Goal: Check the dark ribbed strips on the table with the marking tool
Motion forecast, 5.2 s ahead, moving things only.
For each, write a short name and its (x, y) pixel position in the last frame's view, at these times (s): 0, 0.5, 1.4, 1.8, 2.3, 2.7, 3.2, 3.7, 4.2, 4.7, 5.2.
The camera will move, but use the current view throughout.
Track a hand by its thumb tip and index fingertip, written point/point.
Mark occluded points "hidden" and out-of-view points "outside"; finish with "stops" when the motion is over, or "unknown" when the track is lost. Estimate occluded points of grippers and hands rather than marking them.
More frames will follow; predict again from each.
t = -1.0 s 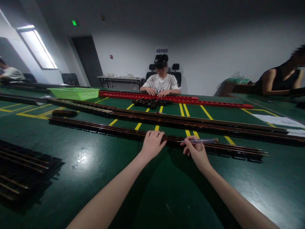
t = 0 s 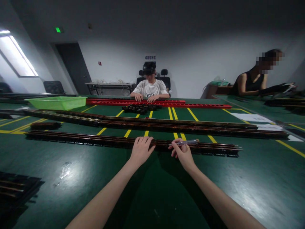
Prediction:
long dark ribbed strip: (134, 142) (134, 142) (127, 142) (127, 142) (126, 142) (126, 142) (126, 143) (125, 143) (121, 142) (118, 142) (118, 142)
left hand: (154, 145)/(153, 139) (153, 144)/(154, 139) (145, 145)/(154, 138) (148, 144)/(154, 139) (155, 146)/(154, 139) (156, 146)/(153, 139) (156, 146)/(153, 139) (154, 145)/(153, 139) (150, 144)/(153, 139) (147, 144)/(153, 139) (147, 144)/(153, 139)

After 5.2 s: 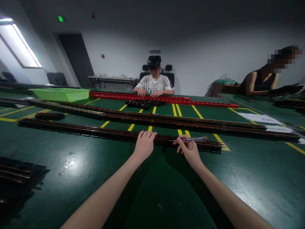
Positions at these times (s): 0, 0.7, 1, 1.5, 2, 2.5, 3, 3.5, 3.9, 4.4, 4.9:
long dark ribbed strip: (122, 135) (121, 135) (121, 135) (121, 135) (119, 135) (118, 135) (118, 135) (114, 135) (112, 134) stops
left hand: (151, 139)/(157, 134) (151, 139)/(157, 134) (151, 139)/(157, 134) (151, 139)/(157, 134) (148, 139)/(155, 134) (158, 141)/(157, 134) (157, 140)/(156, 135) (153, 139)/(157, 134) (151, 139)/(157, 134) stops

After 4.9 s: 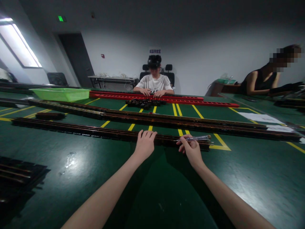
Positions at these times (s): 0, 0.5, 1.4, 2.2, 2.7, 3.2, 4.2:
long dark ribbed strip: (112, 134) (110, 134) (110, 134) (106, 133) (104, 133) stops
left hand: (151, 139)/(157, 134) (150, 139)/(157, 133) (159, 141)/(157, 134) (155, 139)/(157, 134) (153, 139)/(158, 134) stops

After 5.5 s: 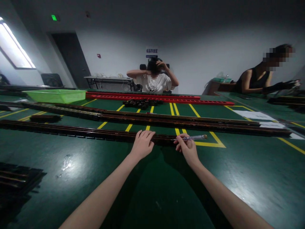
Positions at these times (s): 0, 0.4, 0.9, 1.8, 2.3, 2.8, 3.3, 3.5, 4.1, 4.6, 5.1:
long dark ribbed strip: (97, 134) (96, 134) (97, 135) (98, 134) (93, 133) (93, 133) (92, 133) (91, 134) (90, 133) stops
pen-shaped marking tool: (191, 137) (196, 140) (198, 141) (198, 139) (197, 140) (201, 139) (200, 140) (198, 140) stops
right hand: (176, 136)/(176, 139) (180, 137)/(181, 140) (183, 138)/(183, 141) (183, 138)/(182, 140) (182, 139)/(182, 141) (186, 137)/(186, 140) (185, 138)/(185, 140) (183, 139)/(183, 141) stops

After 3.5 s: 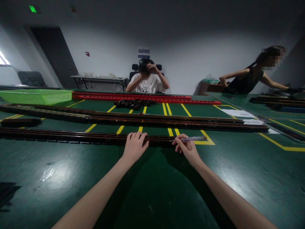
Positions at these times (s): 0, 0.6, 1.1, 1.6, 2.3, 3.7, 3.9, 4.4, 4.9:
pen-shaped marking tool: (190, 139) (189, 139) (188, 140) (188, 139) (192, 138) (194, 138) (193, 138) (194, 138) (200, 142)
left hand: (148, 141)/(147, 136) (146, 140)/(146, 136) (144, 140)/(147, 134) (139, 140)/(146, 134) stops
right hand: (175, 138)/(175, 140) (174, 139)/(174, 140) (173, 139)/(173, 140) (174, 139)/(174, 140) (177, 136)/(178, 140) (180, 136)/(180, 140) (179, 136)/(179, 140) (179, 136)/(179, 140) (184, 135)/(183, 138)

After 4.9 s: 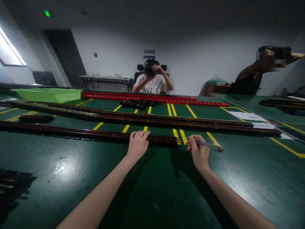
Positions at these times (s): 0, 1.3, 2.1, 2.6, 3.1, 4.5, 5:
long dark ribbed strip: (82, 134) (93, 135) (104, 136) (107, 137) (118, 138) (128, 140) (139, 140)
pen-shaped marking tool: (206, 144) (183, 150) (182, 148) (180, 147) stops
left hand: (146, 139)/(150, 133) (153, 142)/(153, 136) (148, 141)/(150, 136) (146, 140)/(148, 135) (146, 140)/(148, 135) (144, 139)/(147, 135) (143, 139)/(146, 136)
right hand: (190, 137)/(188, 139) (183, 146)/(180, 145) (184, 147)/(180, 143) (178, 143)/(180, 143) (181, 147)/(179, 143) (179, 147)/(177, 141) (178, 147)/(178, 143)

